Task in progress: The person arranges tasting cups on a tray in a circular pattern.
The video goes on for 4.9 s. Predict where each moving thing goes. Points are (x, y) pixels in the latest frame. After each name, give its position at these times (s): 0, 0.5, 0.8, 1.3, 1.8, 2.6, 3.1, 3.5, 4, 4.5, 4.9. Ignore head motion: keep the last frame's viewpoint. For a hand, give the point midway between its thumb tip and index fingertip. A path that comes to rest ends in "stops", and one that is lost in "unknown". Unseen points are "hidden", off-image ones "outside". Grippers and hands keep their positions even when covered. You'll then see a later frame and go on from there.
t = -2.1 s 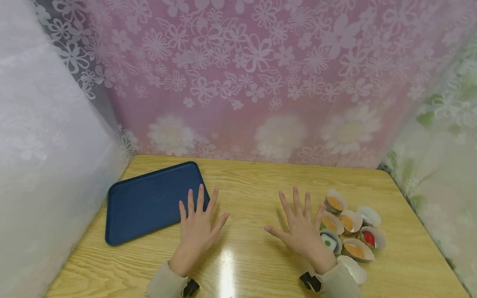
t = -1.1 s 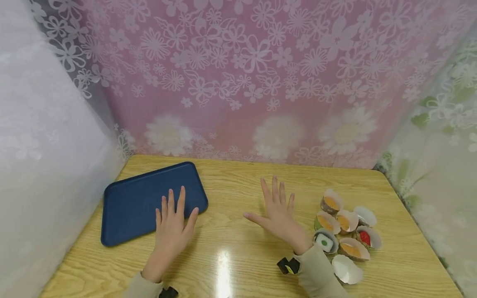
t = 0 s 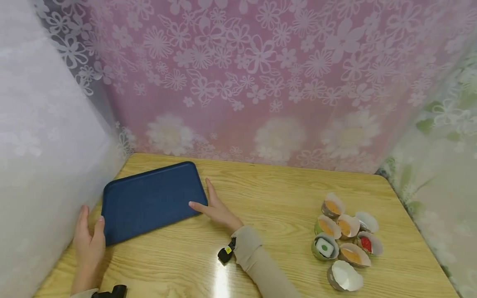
dark blue tray: (153, 201) (151, 201) (151, 201) (152, 203) (165, 208) (199, 219) (219, 223) (234, 228) (243, 231) (243, 232) (248, 234)
left hand: (99, 210) (108, 212) (116, 212) (116, 212) (123, 213) (155, 216) (176, 219) (190, 222) (198, 222) (209, 209) (218, 213)
right hand: (204, 189) (196, 196) (197, 196) (200, 198) (211, 209) (243, 232) (266, 237) (280, 243) (290, 244) (294, 240) (296, 242)

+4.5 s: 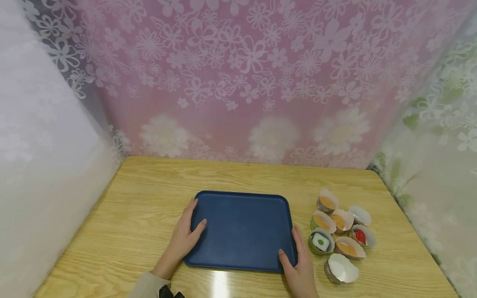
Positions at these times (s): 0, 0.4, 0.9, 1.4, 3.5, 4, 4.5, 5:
right hand: (290, 235) (293, 237) (291, 237) (299, 236) (335, 260) (333, 260) unknown

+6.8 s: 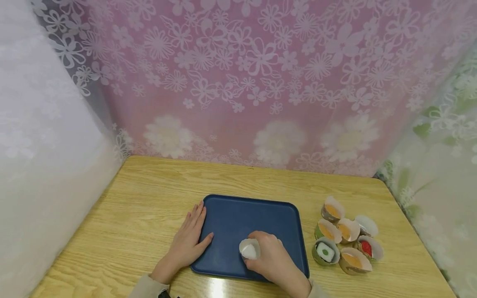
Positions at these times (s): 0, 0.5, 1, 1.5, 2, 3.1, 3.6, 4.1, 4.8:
right hand: (250, 251) (251, 252) (250, 247) (269, 238) (304, 219) (373, 214) (369, 219) (368, 221) (372, 223)

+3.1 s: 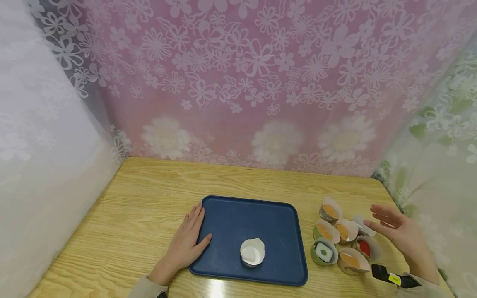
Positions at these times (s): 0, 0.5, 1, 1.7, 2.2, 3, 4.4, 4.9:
paper cup with multicolored swirl piece: (364, 227) (364, 227) (363, 225) (370, 227) (374, 229) (374, 228) (323, 198) (286, 199)
right hand: (371, 213) (367, 218) (365, 220) (369, 222) (377, 222) (376, 223) (325, 194) (287, 196)

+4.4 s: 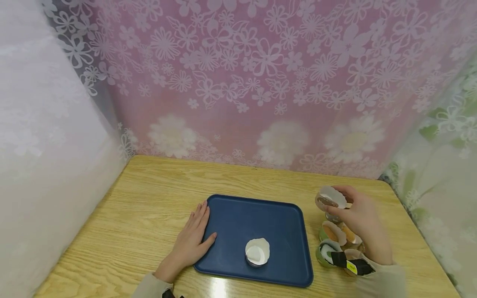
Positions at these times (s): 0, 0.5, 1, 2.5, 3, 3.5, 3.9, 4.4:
paper cup with multicolored swirl piece: (330, 199) (292, 200) (257, 211) (235, 238) (234, 240) (235, 241) stops
right hand: (332, 196) (293, 197) (258, 211) (238, 239) (237, 241) (235, 242) (239, 244) (255, 241)

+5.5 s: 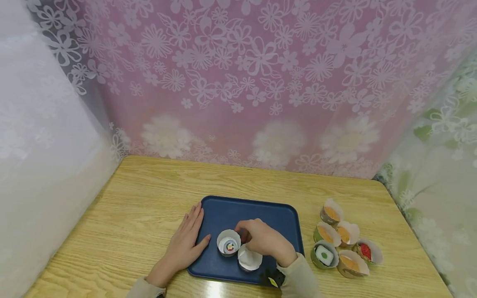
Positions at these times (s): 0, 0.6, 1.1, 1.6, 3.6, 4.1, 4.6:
paper cup with red piece: (368, 252) (368, 252) (368, 252) hidden hidden hidden (370, 242)
right hand: (246, 240) (246, 240) (265, 231) (305, 215) unknown

